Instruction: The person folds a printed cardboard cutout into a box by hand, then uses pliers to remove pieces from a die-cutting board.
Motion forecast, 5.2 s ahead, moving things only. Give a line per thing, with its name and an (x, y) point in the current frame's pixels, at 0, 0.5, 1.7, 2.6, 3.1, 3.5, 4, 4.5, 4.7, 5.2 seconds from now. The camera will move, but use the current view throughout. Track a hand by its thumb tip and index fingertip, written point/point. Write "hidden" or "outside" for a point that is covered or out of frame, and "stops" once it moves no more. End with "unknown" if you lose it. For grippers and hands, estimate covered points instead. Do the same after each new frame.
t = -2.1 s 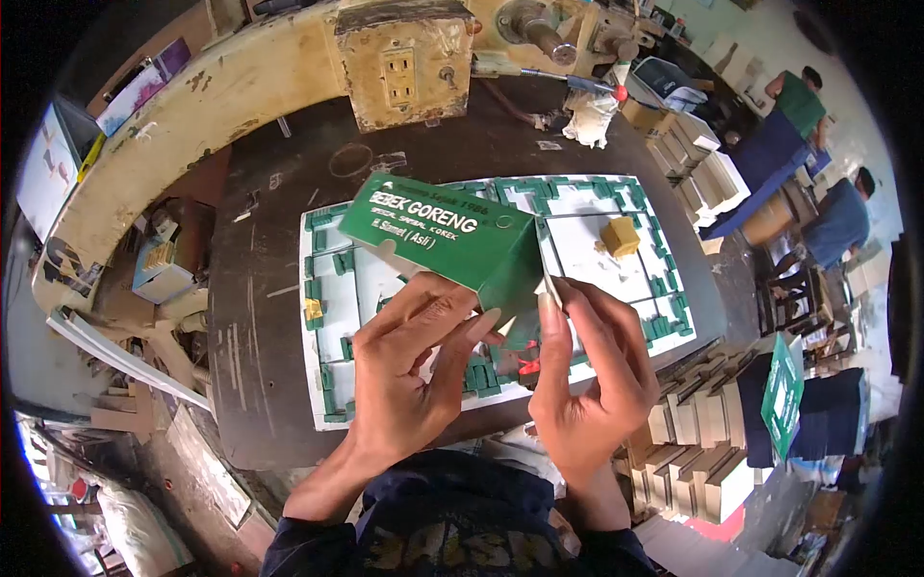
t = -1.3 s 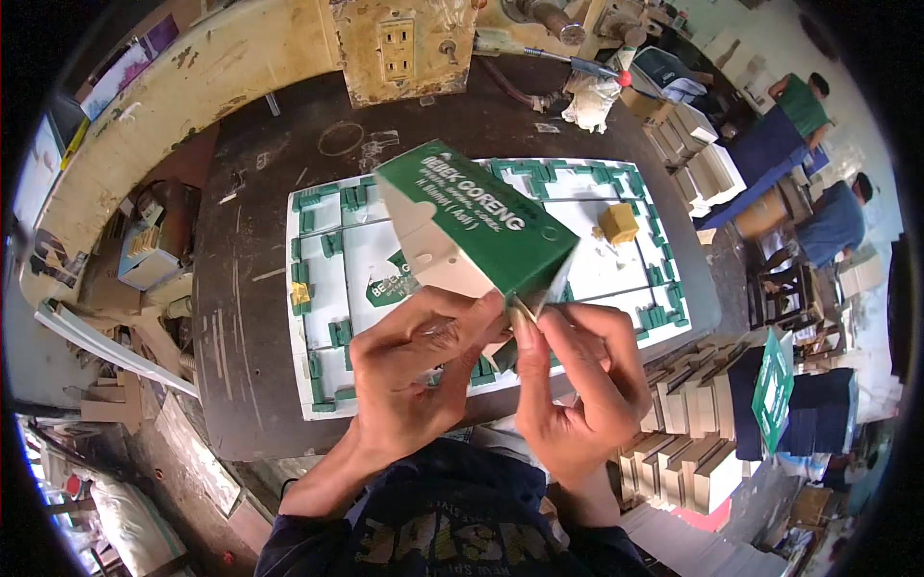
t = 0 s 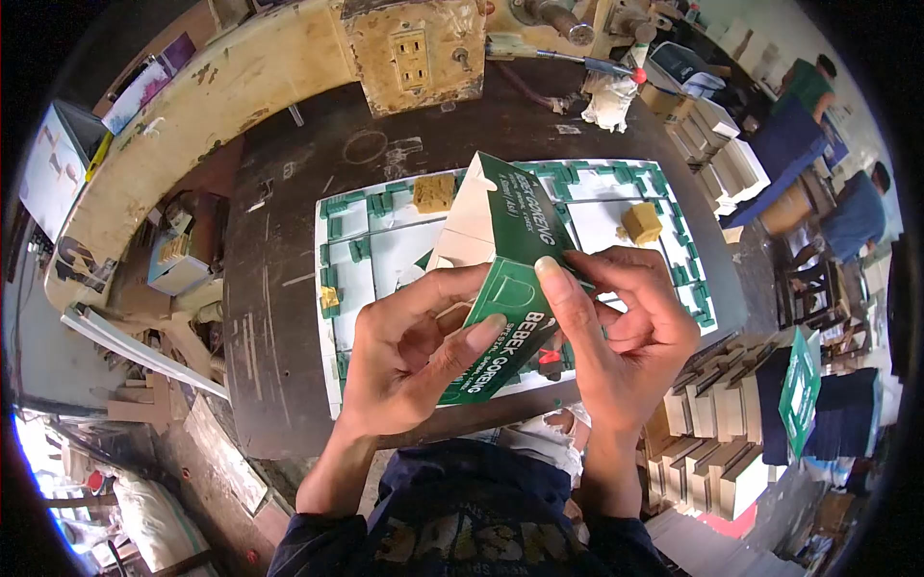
green printed cardboard box: (498, 274) (500, 273) (493, 261) (466, 260) (466, 261) (483, 259) (448, 255) (431, 263) stops
left hand: (487, 328)/(501, 266) (486, 317)/(496, 261) (500, 301)/(508, 255) (467, 324)/(483, 283) (497, 366)/(504, 321) (512, 370)/(514, 353) (484, 346)/(498, 324) (475, 361)/(477, 324) (467, 360)/(467, 326) (474, 364)/(471, 336)
right hand: (548, 274)/(572, 248) (551, 271)/(573, 256) (517, 373)/(573, 338) (485, 385)/(548, 353) (488, 387)/(544, 347) (515, 378)/(556, 344) (537, 358)/(534, 324) (520, 366)/(508, 336) (510, 375)/(500, 342) (513, 381)/(509, 347)

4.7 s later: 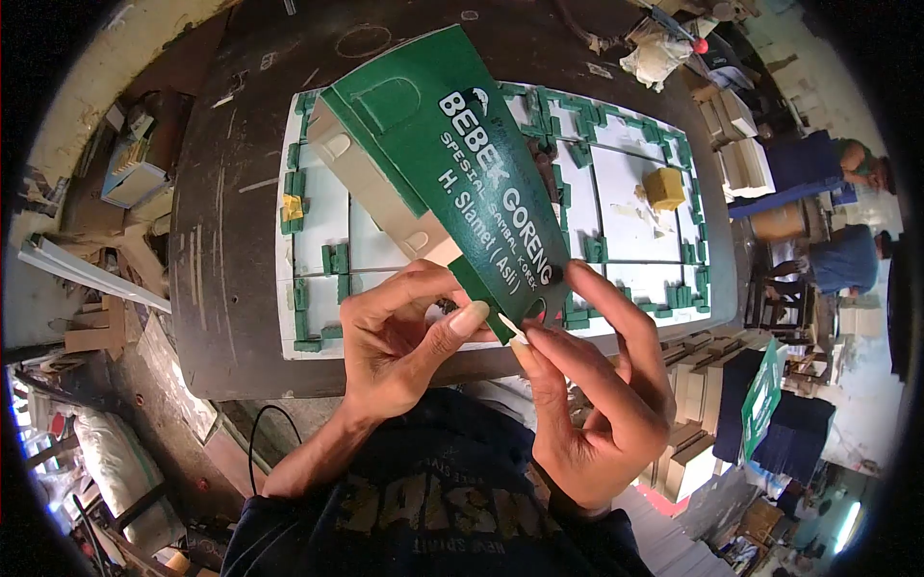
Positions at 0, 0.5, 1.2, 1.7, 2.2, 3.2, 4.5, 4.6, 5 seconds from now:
green printed cardboard box: (445, 176) (447, 181) (456, 179) (456, 181) (450, 180) (425, 193) (496, 223) (504, 223) (524, 228)
left hand: (470, 316)/(478, 272) (478, 323)/(482, 287) (466, 325)/(467, 289) (474, 325)/(476, 289) (485, 327)/(486, 289) (391, 316)/(404, 298) (422, 345)/(425, 306) (439, 342)/(437, 269) (534, 261)/(544, 204)
right hand: (530, 349)/(534, 308) (529, 355)/(542, 315) (507, 352)/(508, 323) (520, 354)/(528, 319) (527, 346)/(545, 314) (429, 362)/(514, 231) (611, 202)/(627, 142) (612, 200)/(616, 160) (626, 228)/(631, 190)

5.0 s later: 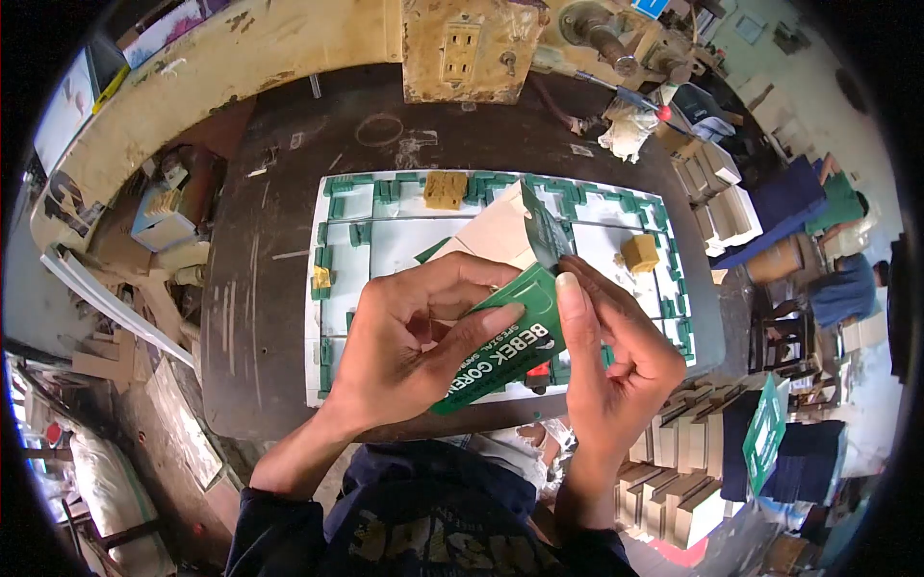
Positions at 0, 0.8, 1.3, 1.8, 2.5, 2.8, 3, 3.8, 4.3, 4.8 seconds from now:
green printed cardboard box: (502, 296) (209, 198) (240, 215) stops
white die-cutting board with green rubber pads: (502, 287) (502, 287) (502, 287) (502, 287) (526, 308) (520, 319) (515, 319) (547, 304) (569, 314) (587, 327)
pliers with red and black wrapped handles: (537, 369) (537, 369) (537, 369) (537, 369) (537, 369) (537, 369) (537, 369) (603, 312) (656, 437) (646, 469)
left hand: (505, 315)/(511, 277) (241, 246)/(257, 215) (241, 263)/(249, 237) (327, 554)/(321, 533) (327, 450)/(326, 444) (380, 354)/(374, 325) (383, 346)/(371, 310) (388, 256)/(371, 217) (388, 306)/(371, 266) (410, 405)/(369, 335)
right hand: (566, 287)/(569, 261) (479, 400)/(498, 326) (407, 416)/(402, 355) (412, 412)/(413, 384) (530, 434)/(531, 420) (549, 407)/(566, 376) (574, 321)/(604, 300) (548, 355)/(594, 306) (601, 465)/(616, 432) (592, 483)/(598, 475)

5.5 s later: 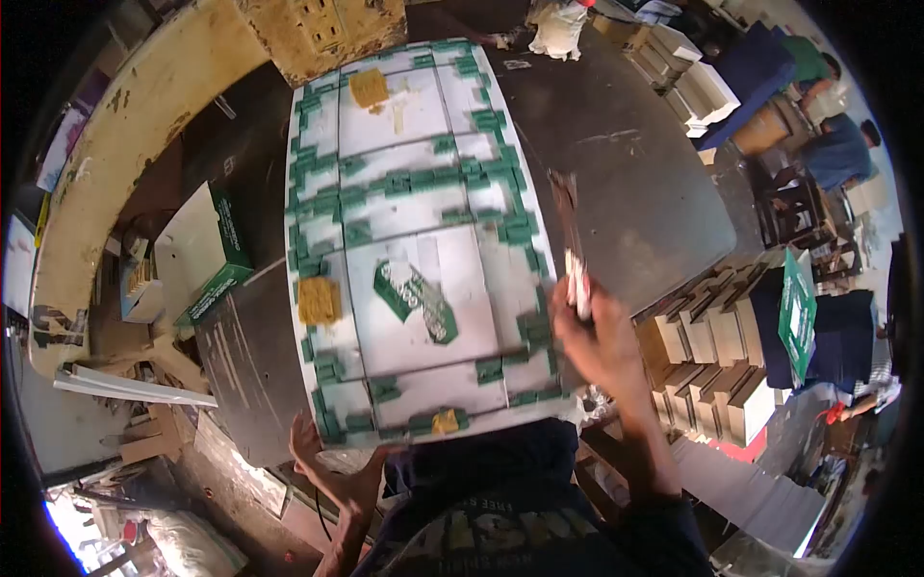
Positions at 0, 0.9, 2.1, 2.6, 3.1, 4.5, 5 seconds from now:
white die-cutting board with green rubber pads: (411, 231) (430, 215) (428, 222) stops
pliers with red and black wrapped handles: (575, 263) (610, 203) (610, 203) (610, 203) (610, 203) (620, 295) (535, 316)
left hand: (401, 444)/(297, 412) (319, 240)/(299, 219) (281, 236)/(283, 217) (288, 243)/(279, 222) (271, 265)/(272, 246) (498, 397)/(476, 311) (497, 370)/(485, 293)
right hand: (563, 307)/(565, 297) (540, 289)/(534, 263) (532, 290)/(529, 257) (543, 293)/(535, 266) (589, 251)/(605, 217) (729, 288)/(707, 195) (598, 408)/(621, 293)

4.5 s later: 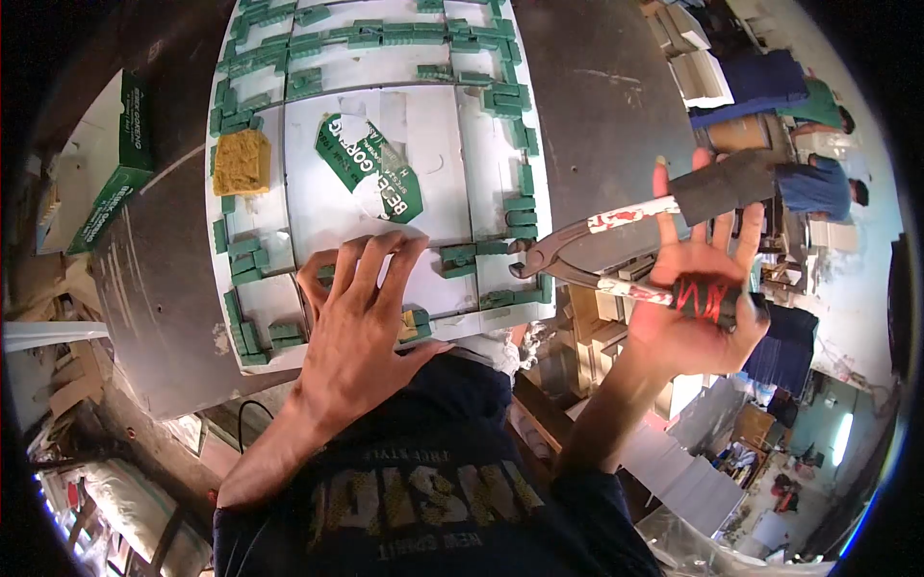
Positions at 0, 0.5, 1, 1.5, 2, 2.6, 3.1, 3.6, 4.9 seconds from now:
pliers with red and black wrapped handles: (614, 254) (536, 270) (524, 268) (519, 278) (484, 314) (663, 316) (551, 260) (541, 242) (639, 303)
small green rubber piece: (494, 248) (494, 248) (491, 249) (488, 249) (486, 250) (575, 277) (425, 272) (72, 164) hidden
left hand: (436, 349)/(424, 239) (440, 317)/(440, 216) (527, 222)/(533, 195) (511, 239)/(544, 217) (450, 317)/(458, 182) (480, 336)/(488, 202) (386, 285)/(388, 267) (73, 168)/(68, 153) (482, 300)/(522, 234)
right hand: (758, 292)/(742, 180) (605, 415)/(681, 273) (502, 462)/(738, 268) (500, 449)/(745, 308) (509, 457)/(575, 324) (773, 381)/(787, 318) (751, 311)/(716, 163) (733, 320)/(724, 134) (783, 361)/(793, 273)

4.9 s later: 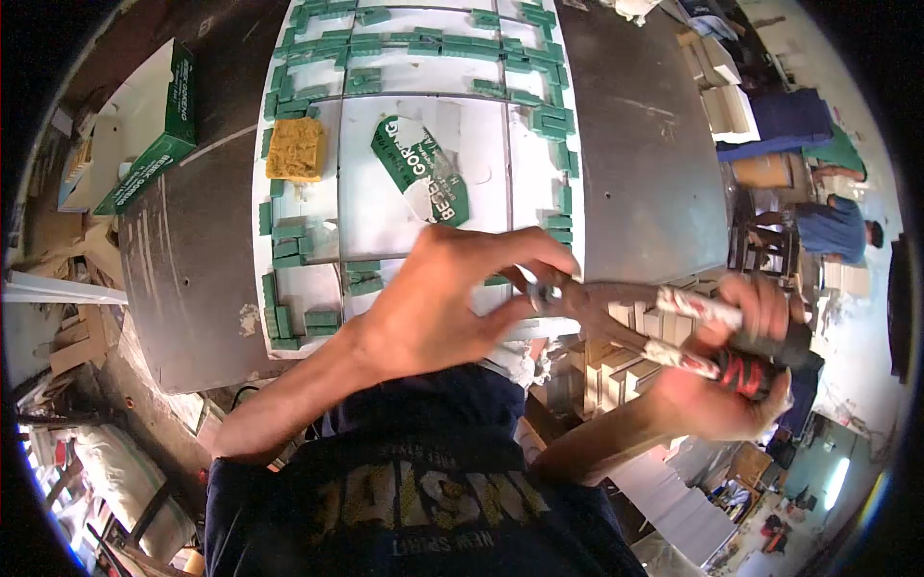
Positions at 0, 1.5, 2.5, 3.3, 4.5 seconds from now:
pliers with red and black wrapped handles: (661, 325) (675, 340) (602, 154) (692, 251) (633, 173)
left hand: (520, 309)/(566, 251) (539, 313)/(568, 259) (565, 231)/(549, 192) (588, 264)/(595, 211) (484, 190)/(494, 137)
right hand: (787, 386)/(801, 307) (802, 404)/(813, 330) (643, 170)/outside (819, 306)/(801, 216) (647, 151)/(658, 116)

